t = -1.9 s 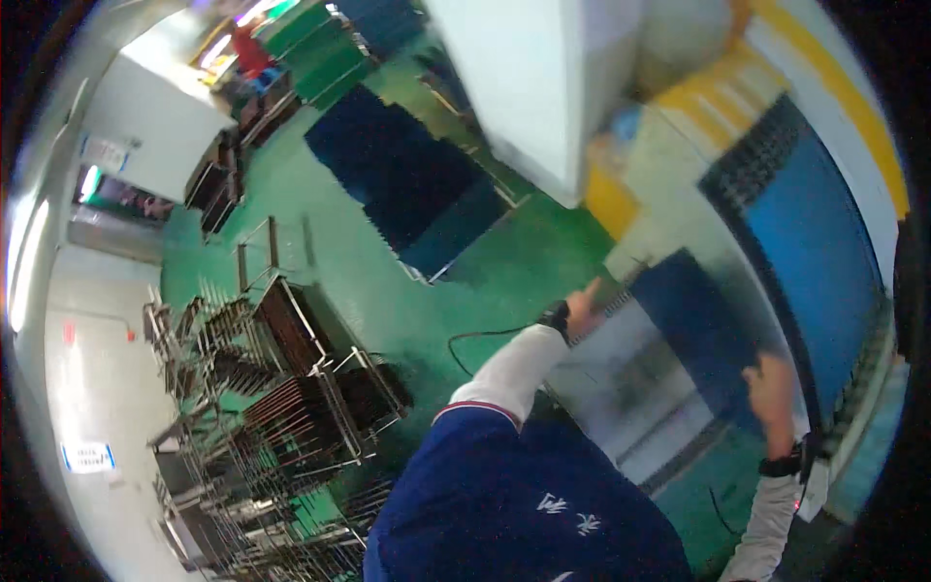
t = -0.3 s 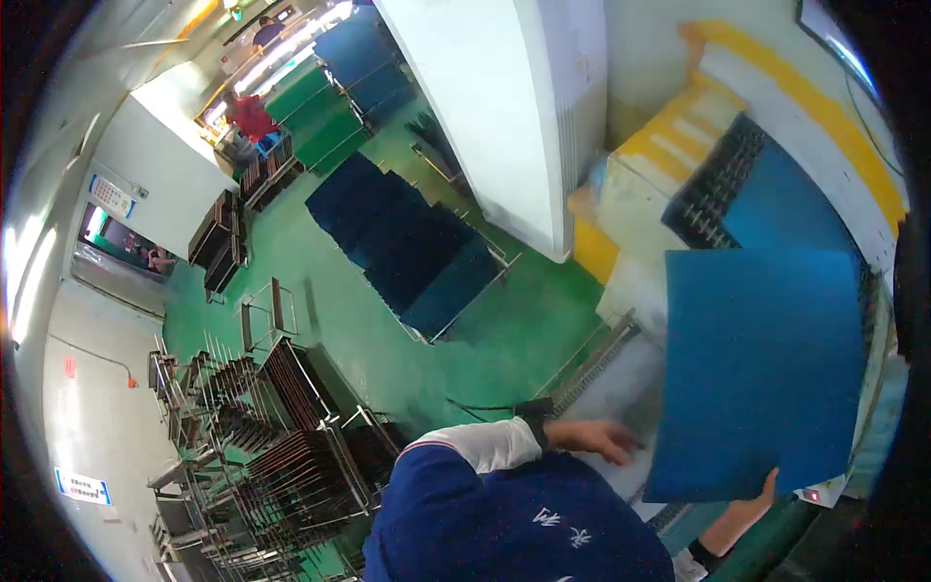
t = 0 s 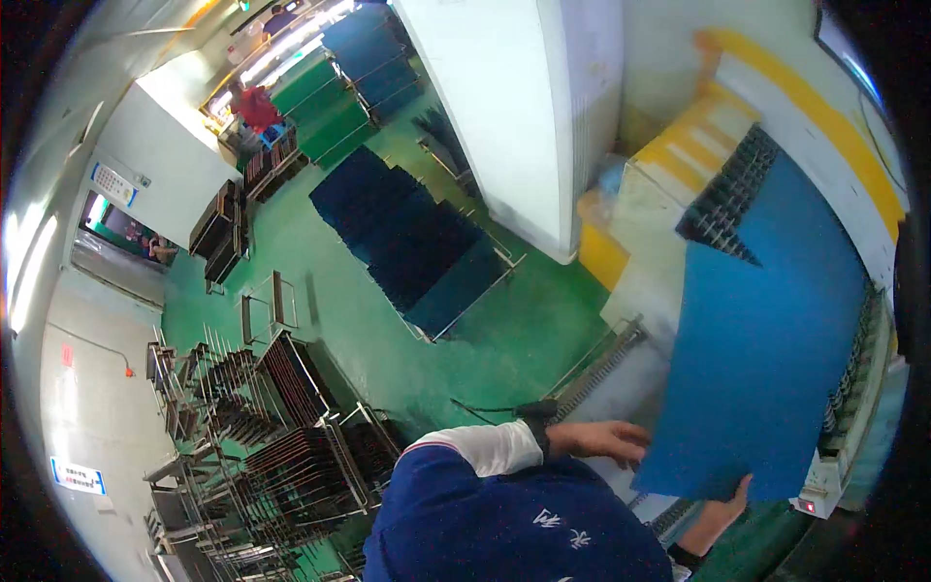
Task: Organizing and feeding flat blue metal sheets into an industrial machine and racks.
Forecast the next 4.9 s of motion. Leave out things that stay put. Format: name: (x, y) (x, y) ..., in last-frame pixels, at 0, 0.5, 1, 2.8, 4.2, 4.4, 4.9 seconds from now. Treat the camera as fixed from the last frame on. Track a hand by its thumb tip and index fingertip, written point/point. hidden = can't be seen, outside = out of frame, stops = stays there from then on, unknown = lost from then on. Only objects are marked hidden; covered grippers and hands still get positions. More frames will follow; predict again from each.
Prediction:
flat blue metal sheet: (742, 375) (725, 369) (732, 388) (758, 375) (771, 361) (774, 358) (776, 352)
left hand: (639, 452)/(651, 446) (600, 390)/(606, 387) (602, 369)/(612, 365) (640, 344)/(647, 334) (663, 341)/(671, 335) (665, 340)/(673, 332) (667, 336)/(674, 326)
right hand: (753, 475)/(740, 462) (700, 460)/(696, 453) (676, 468)/(669, 463) (696, 448)/(683, 447) (717, 426)/(706, 426) (720, 423)/(708, 423) (723, 417)/(711, 420)

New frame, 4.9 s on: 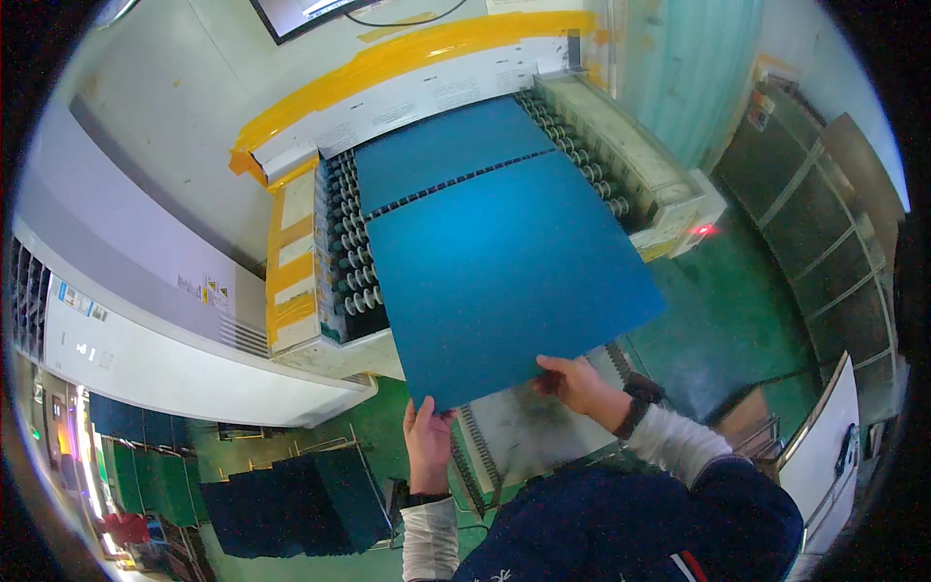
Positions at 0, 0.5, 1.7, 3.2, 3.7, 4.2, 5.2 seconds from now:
flat blue metal sheet: (506, 274) (504, 265) (498, 266) (478, 216) stops
slotted metal rack: (541, 418) (541, 418) (535, 415) (572, 401) (566, 402) (564, 395) (488, 538)
left hand: (429, 401)/(426, 388) (424, 388)/(421, 377) (403, 367)/(401, 357) (524, 314)/(511, 315) (518, 316)/(508, 317) (532, 352)/(522, 357) (436, 558)/(442, 561)
right hand: (541, 357)/(540, 369) (537, 348)/(533, 359) (627, 436)/(629, 448) (605, 458)/(603, 467) (594, 476)/(596, 480) (652, 403)/(660, 389) (602, 432)/(603, 414)

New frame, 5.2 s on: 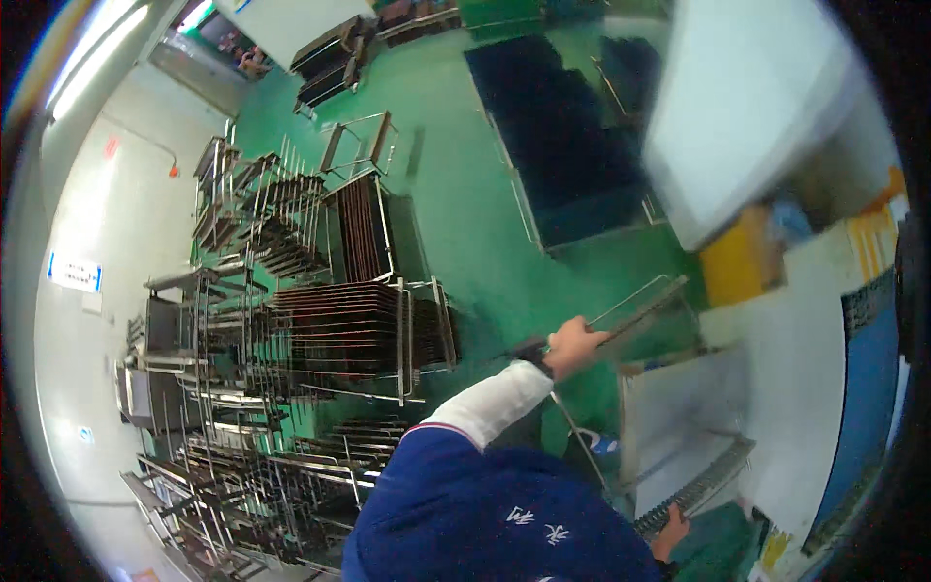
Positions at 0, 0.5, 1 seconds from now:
slotted metal rack: (647, 407) (535, 260) (423, 149)
left hand: (608, 335)/(587, 334) (426, 272)/(425, 279) (351, 221)/(352, 226)
right hand: (677, 505)/(684, 504) (673, 316)/(685, 309) (539, 127)/(549, 122)

